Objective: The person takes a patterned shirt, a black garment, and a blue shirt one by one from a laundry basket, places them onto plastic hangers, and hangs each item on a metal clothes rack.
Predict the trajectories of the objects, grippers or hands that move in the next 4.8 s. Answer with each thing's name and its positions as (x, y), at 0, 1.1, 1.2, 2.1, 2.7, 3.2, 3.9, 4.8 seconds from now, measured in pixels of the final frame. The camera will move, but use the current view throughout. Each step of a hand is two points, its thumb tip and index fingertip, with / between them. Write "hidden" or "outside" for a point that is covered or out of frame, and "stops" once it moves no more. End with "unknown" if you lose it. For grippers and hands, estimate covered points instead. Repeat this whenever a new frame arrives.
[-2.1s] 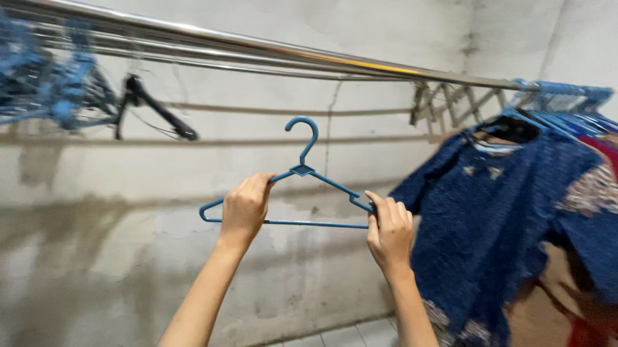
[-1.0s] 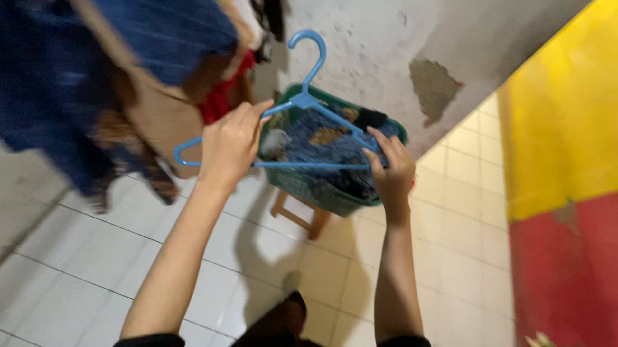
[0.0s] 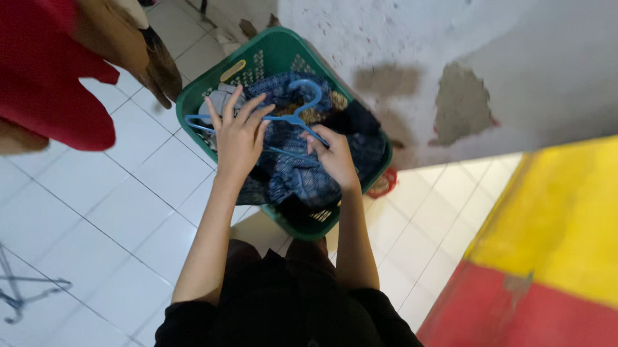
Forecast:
blue plastic hanger: (285, 130) (301, 69) (301, 67) (396, 47) (405, 52) (335, 68) (374, 44) (386, 44)
blue patterned shirt: (304, 164) (301, 126) (296, 118) (344, 113) (333, 105) (322, 124) (343, 122) (326, 118)
left hand: (267, 121)/(270, 108) (278, 102)/(263, 105) (278, 93)/(274, 90) (265, 103)/(265, 103) (286, 105)/(280, 114) (308, 67)/(308, 61) (312, 94)/(307, 85) (294, 85)/(279, 75)
right hand: (307, 137)/(303, 136) (327, 115)/(319, 89) (322, 125)/(316, 101) (398, 58)/(387, 57) (393, 74)/(393, 65) (337, 103)/(340, 86) (363, 70)/(367, 53) (374, 63)/(380, 59)

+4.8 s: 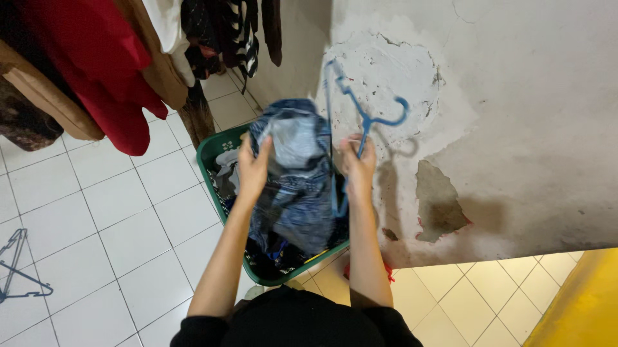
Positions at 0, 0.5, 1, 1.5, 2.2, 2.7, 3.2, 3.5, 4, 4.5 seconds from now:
blue plastic hanger: (357, 130) (396, 158) (340, 142) (316, 136) (258, 127) (252, 160) (240, 166) (246, 166) (250, 141) (252, 138)
blue patterned shirt: (293, 173) (261, 179) (267, 181) (271, 182) (264, 183) (261, 194) (255, 198) (260, 195) (262, 188) (261, 186)
left hand: (272, 142)/(269, 134) (264, 91)/(262, 84) (295, 112)/(292, 105) (305, 115)/(304, 115) (254, 119)/(254, 116) (240, 156)/(241, 152) (226, 167)/(230, 162) (247, 167)/(248, 161) (250, 147)/(248, 139) (253, 136)/(251, 124)
right hand: (345, 142)/(351, 140) (415, 155)/(406, 159) (355, 140)/(354, 139) (325, 139)/(323, 146) (330, 142)/(337, 134) (301, 144)/(305, 134) (324, 150)/(326, 146) (321, 150)/(329, 151) (277, 172)/(285, 170) (307, 147)/(312, 139)

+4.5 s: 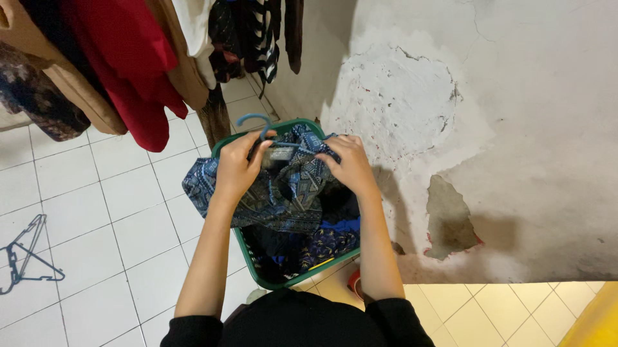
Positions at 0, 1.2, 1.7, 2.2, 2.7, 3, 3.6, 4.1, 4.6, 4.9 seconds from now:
blue plastic hanger: (267, 144) (328, 126) (259, 129) (39, 172) outside outside outside hidden hidden hidden
blue patterned shirt: (273, 191) (308, 187) (262, 199) (82, 268) outside outside outside hidden hidden outside
left hand: (269, 142)/(269, 130) (272, 143)/(250, 145) (208, 157)/(181, 165) outside outside outside outside outside outside outside
right hand: (320, 156)/(326, 149) (367, 147)/(377, 143) (323, 139)/(330, 133) (180, 155)/(188, 146) (33, 153)/(37, 144) outside outside outside outside outside

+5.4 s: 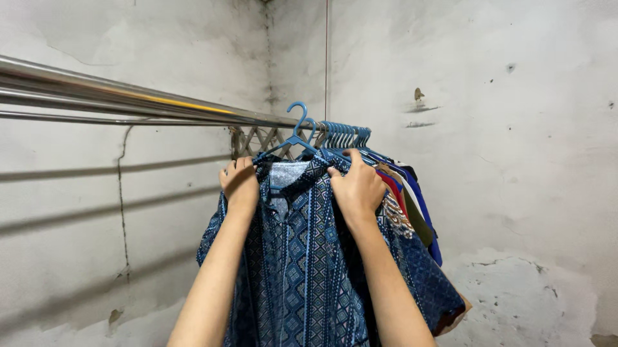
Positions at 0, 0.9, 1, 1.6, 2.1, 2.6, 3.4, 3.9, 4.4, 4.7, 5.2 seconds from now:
blue plastic hanger: (293, 149) (295, 156) (294, 156) (327, 180) stops
blue patterned shirt: (295, 255) (314, 243) (318, 243) outside stops
left hand: (255, 166)/(249, 161) (258, 176)/(250, 167) (258, 177)/(250, 167) (237, 197)/(229, 188) (150, 242)/(141, 230) outside unknown
right hand: (331, 168)/(348, 156) (327, 179)/(341, 168) (329, 177)/(337, 166) (270, 220)/(272, 206) (160, 241)/(155, 231) outside unknown

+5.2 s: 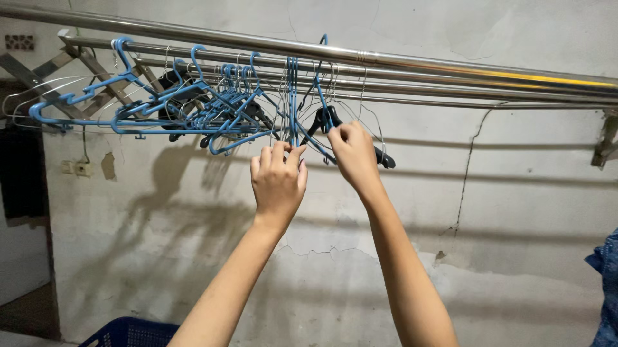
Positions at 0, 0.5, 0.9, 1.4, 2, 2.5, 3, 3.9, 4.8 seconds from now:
blue plastic hanger with small hooks: (319, 111) (313, 162) (325, 207) (413, 260) outside hidden hidden hidden hidden
left hand: (303, 164)/(302, 148) (296, 165)/(299, 144) (324, 186)/(314, 170) (418, 237)/(401, 224) outside unknown
right hand: (331, 128)/(336, 141) (342, 207)/(349, 217) (395, 258)/(405, 268) (484, 285)/(486, 285) outside unknown

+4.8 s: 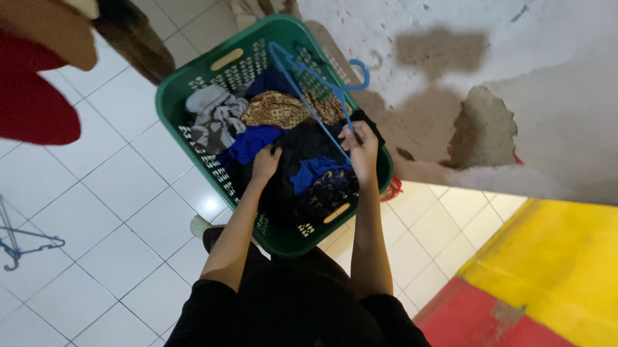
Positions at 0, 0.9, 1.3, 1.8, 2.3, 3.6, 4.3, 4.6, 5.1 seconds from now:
blue plastic hanger with small hooks: (330, 104) (258, 55) (198, 21) (14, 43) outside outside outside outside outside
black garment: (299, 152) (264, 187) (177, 212) (8, 258) outside outside outside outside outside
left hand: (284, 147)/(273, 144) (225, 127)/(249, 122) outside outside outside outside outside outside outside
right hand: (346, 129)/(345, 131) (289, 126)/(286, 96) (234, 86)/(240, 64) (82, 110)/(66, 94) outside outside outside outside outside

